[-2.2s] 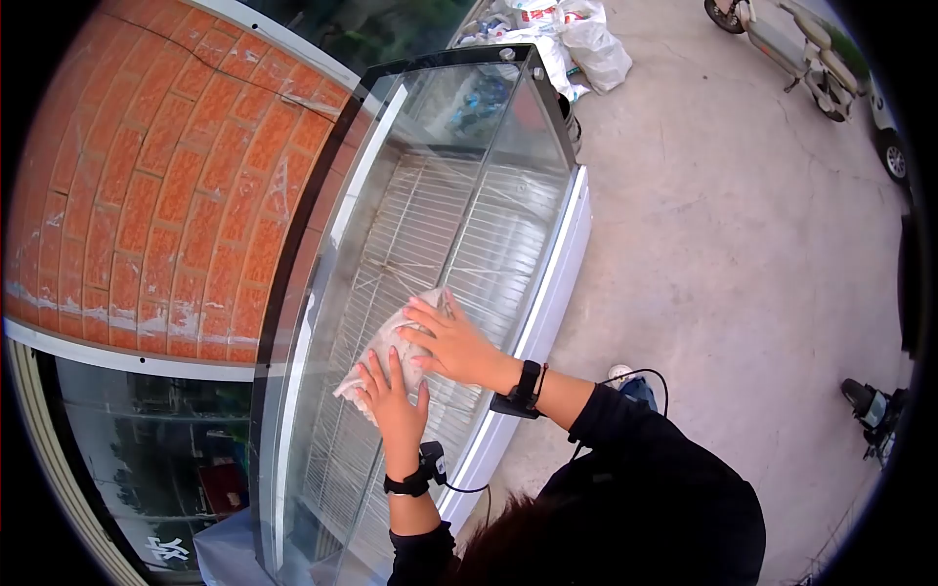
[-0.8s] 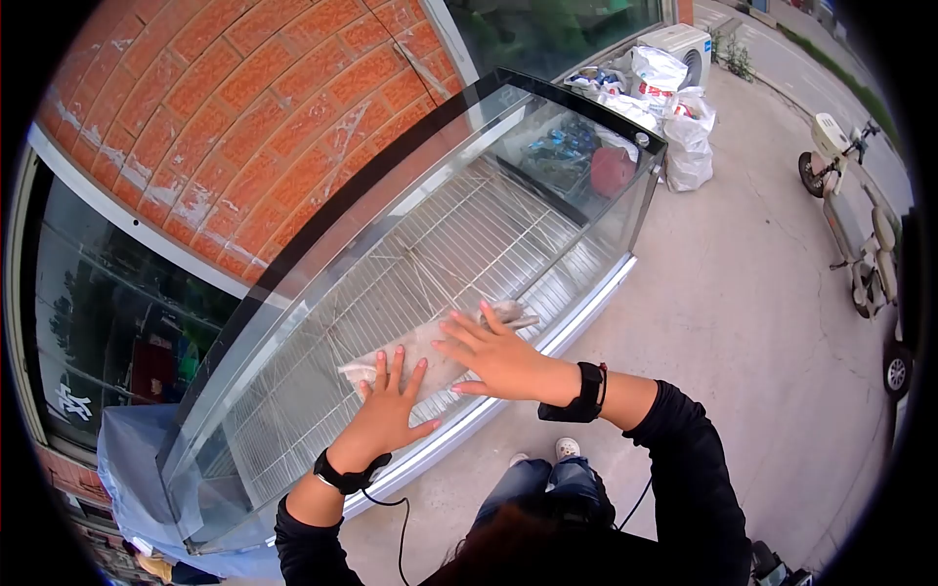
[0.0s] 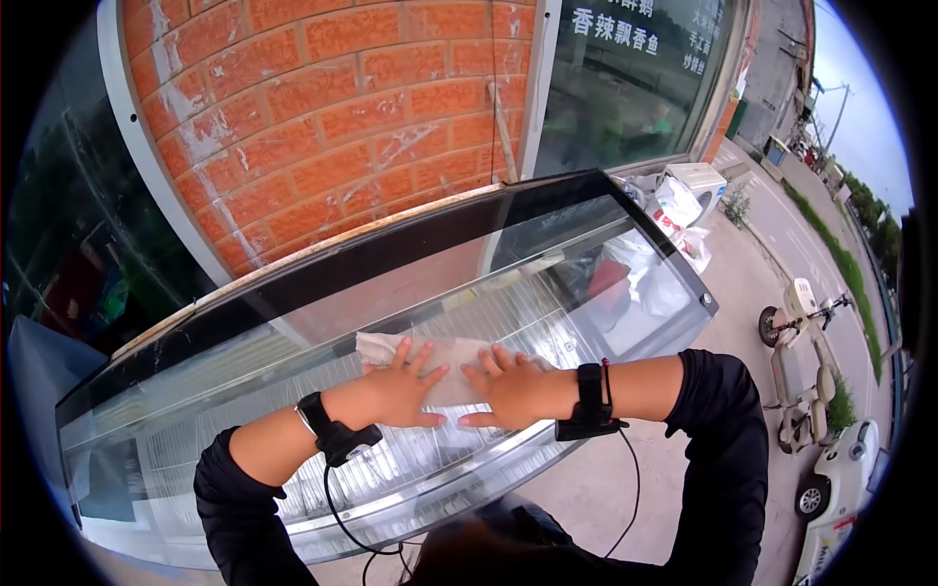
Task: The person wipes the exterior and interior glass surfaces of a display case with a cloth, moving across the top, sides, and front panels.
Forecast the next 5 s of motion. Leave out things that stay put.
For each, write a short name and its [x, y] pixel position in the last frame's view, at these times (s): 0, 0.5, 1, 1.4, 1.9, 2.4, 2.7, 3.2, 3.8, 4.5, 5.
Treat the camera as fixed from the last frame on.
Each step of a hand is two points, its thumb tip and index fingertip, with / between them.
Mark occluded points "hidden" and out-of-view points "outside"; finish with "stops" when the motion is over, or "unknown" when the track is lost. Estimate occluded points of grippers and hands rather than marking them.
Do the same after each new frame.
beige cleaning cloth: [451, 366] [407, 245] [479, 213] [491, 216] [443, 307] [408, 233] [420, 245] [441, 303] [416, 225] [474, 394] [423, 242]
left hand: [441, 424]/[441, 369] [413, 280]/[394, 245] [490, 234]/[465, 213] [489, 216]/[474, 216] [452, 366]/[427, 316] [435, 261]/[415, 252] [444, 290]/[417, 261] [452, 352]/[431, 304] [436, 258]/[413, 231] [463, 453]/[451, 397] [437, 269]/[427, 256]
right hand: [466, 418]/[472, 367] [412, 269]/[412, 245] [502, 192]/[492, 206] [509, 204]/[501, 208] [470, 333]/[456, 300] [409, 249]/[416, 232] [418, 266]/[426, 251] [452, 341]/[451, 297] [415, 242]/[424, 222] [517, 433]/[487, 385] [412, 258]/[428, 240]

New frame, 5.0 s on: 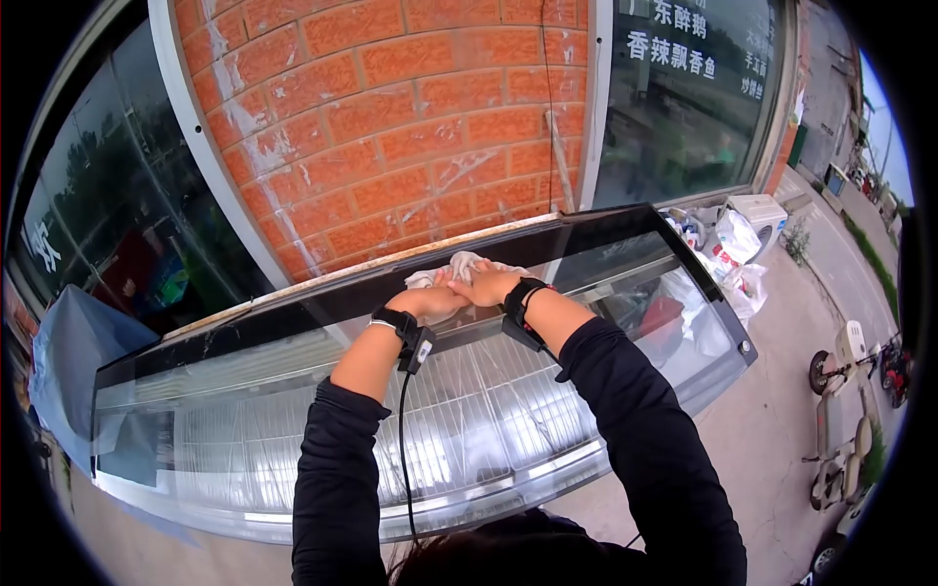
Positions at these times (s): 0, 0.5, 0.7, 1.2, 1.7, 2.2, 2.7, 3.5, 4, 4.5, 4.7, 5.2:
beige cleaning cloth: [463, 271] [514, 403] [536, 424] [577, 317] [636, 390] [612, 296] [600, 333] [571, 231] [663, 261] [634, 215] [656, 237] [637, 220]
left hand: [472, 298]/[467, 284] [473, 471]/[484, 411] [491, 477]/[506, 423] unknown
right hand: [449, 286]/[470, 269] [539, 445]/[532, 399] [564, 469]/[562, 422] [594, 342]/[601, 316] [672, 420]/[650, 378] [627, 331]/[614, 295] [633, 366]/[611, 328] [581, 239]/[580, 232] [670, 280]/[663, 265] [641, 225]/[639, 215] [670, 262]/[660, 239] [649, 235]/[644, 217]

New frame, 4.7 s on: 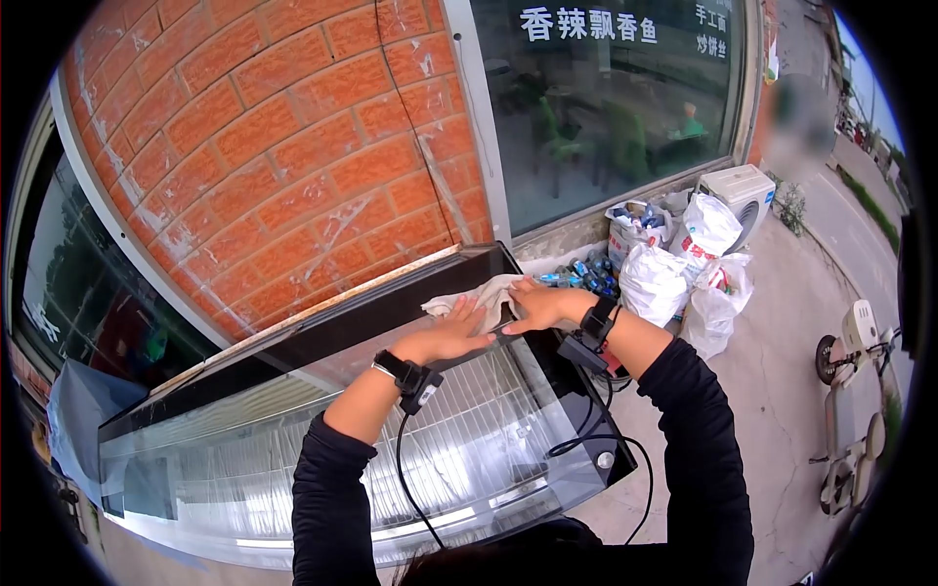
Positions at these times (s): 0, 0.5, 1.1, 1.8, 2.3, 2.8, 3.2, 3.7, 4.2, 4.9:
beige cleaning cloth: [491, 297] [470, 275] [456, 334] [458, 412] [449, 313] [486, 344] [524, 347] [543, 354] [543, 415] [550, 408]
left hand: [493, 344]/[481, 310] [479, 308]/[462, 281] [445, 388]/[440, 343] [429, 479]/[436, 422] [455, 366]/[444, 328] [481, 394]/[475, 358] [522, 388]/[517, 351] [546, 393]/[537, 355] unknown
right hand: [506, 333]/[513, 292] [474, 300]/[493, 264] [477, 365]/[483, 321] unknown

